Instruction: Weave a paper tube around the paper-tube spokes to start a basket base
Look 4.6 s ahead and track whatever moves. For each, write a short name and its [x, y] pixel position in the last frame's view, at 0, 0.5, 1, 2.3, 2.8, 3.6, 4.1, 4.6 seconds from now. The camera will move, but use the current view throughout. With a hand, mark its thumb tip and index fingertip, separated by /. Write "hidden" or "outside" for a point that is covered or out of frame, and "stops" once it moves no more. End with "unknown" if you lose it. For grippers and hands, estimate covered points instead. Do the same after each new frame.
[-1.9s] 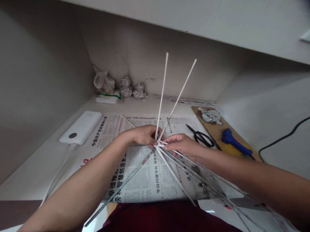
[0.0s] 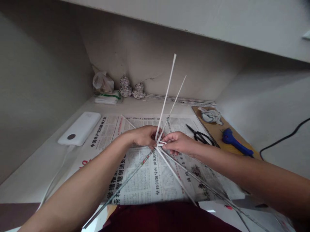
left hand: [158, 148]/[163, 143] [158, 148]/[164, 141] [158, 147]/[162, 142] [160, 145]/[159, 142] [164, 145]/[161, 142] [164, 143]/[166, 137] stops
right hand: [162, 148]/[161, 145] [161, 148]/[161, 143] [161, 149]/[161, 146] [174, 156]/[164, 146] [170, 156]/[158, 148] [180, 156]/[169, 145] [173, 158]/[171, 159] [166, 154]/[163, 151]

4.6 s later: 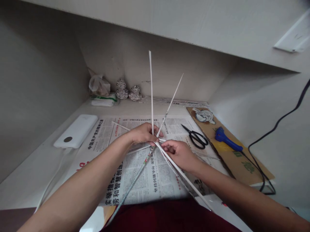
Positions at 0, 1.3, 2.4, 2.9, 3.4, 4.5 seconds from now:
woven paper-tube basket base with spokes: [156, 142] [156, 143] [155, 142] [155, 143] [152, 135] [162, 129]
left hand: [161, 142]/[163, 137] [161, 146]/[162, 141] [158, 144]/[160, 141] [160, 146]/[162, 143] [156, 136]/[157, 134] [164, 127]/[158, 124]
right hand: [163, 153]/[160, 150] [166, 144]/[165, 148] [167, 155]/[156, 144] [163, 155]/[157, 149] [169, 118]/[166, 121] [166, 131]/[166, 130]

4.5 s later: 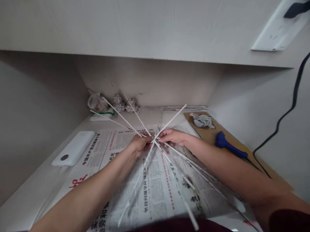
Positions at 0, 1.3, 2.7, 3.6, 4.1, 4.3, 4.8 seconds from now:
woven paper-tube basket base with spokes: [155, 140] [155, 144] [156, 147] [156, 148] [155, 147] [155, 146] [154, 144]
left hand: [157, 138]/[151, 135] [157, 142]/[156, 136] [160, 148]/[160, 141] [160, 148]/[160, 144] [159, 147]/[158, 147] [158, 143]/[156, 144] [158, 140]/[156, 142]
right hand: [158, 142]/[159, 140] [157, 143]/[160, 142] [158, 143]/[161, 149] [163, 150]/[161, 150] [161, 149]/[158, 149] [161, 149]/[157, 148] [161, 148]/[155, 144]

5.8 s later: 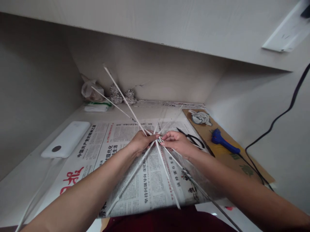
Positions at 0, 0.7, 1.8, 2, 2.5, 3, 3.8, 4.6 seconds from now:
woven paper-tube basket base with spokes: [157, 139] [158, 138] [151, 132] [150, 131] [153, 125] [155, 129] [153, 130] [153, 130]
left hand: [162, 135]/[158, 139] [163, 135]/[159, 138] [154, 127]/[153, 128] [153, 127]/[151, 127] [152, 125]/[152, 125] [150, 128]/[149, 125] [152, 131]/[150, 130] [152, 128]/[150, 131]
right hand: [160, 143]/[163, 140] [162, 140]/[162, 139] [153, 131]/[154, 135] [151, 131]/[151, 131] [154, 126]/[155, 129] [158, 129]/[158, 133] [156, 131]/[154, 132] [156, 131]/[156, 130]

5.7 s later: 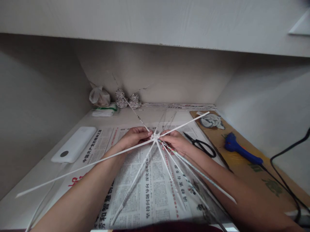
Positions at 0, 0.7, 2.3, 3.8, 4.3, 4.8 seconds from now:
woven paper-tube basket base with spokes: [155, 137] [156, 138] [157, 145] [155, 149] [153, 149] [155, 153]
left hand: [153, 134]/[152, 134] [155, 137]/[154, 136] [157, 144]/[154, 147] [159, 148]/[153, 147] [157, 149]/[152, 149] [158, 153]/[155, 152]
right hand: [158, 138]/[159, 138] [158, 138]/[159, 139] [160, 146]/[159, 145] [156, 150]/[158, 148] [158, 150]/[161, 151] [164, 155]/[165, 153]

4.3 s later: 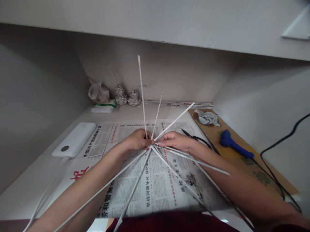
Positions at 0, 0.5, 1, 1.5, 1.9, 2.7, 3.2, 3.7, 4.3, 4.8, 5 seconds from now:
woven paper-tube basket base with spokes: [153, 144] [155, 148] [155, 146] [156, 145] [156, 142] [155, 137] [155, 134] [158, 133] [163, 133] stops
left hand: [157, 144]/[151, 144] [158, 148]/[155, 147] [159, 143]/[154, 144] [160, 141]/[154, 142] [160, 138]/[155, 140] [159, 134]/[153, 136] [159, 131]/[152, 132] [161, 136]/[158, 134] [167, 140]/[167, 136] [164, 135]/[165, 133] [164, 135]/[164, 133]
right hand: [157, 145]/[160, 147] [163, 149]/[164, 148] [160, 154]/[163, 150] [158, 153]/[159, 153] [160, 148]/[162, 152] [163, 143]/[165, 140] [155, 133]/[156, 135] [157, 132]/[160, 136] [164, 131]/[165, 135] [163, 133]/[165, 138] [162, 134]/[164, 138]

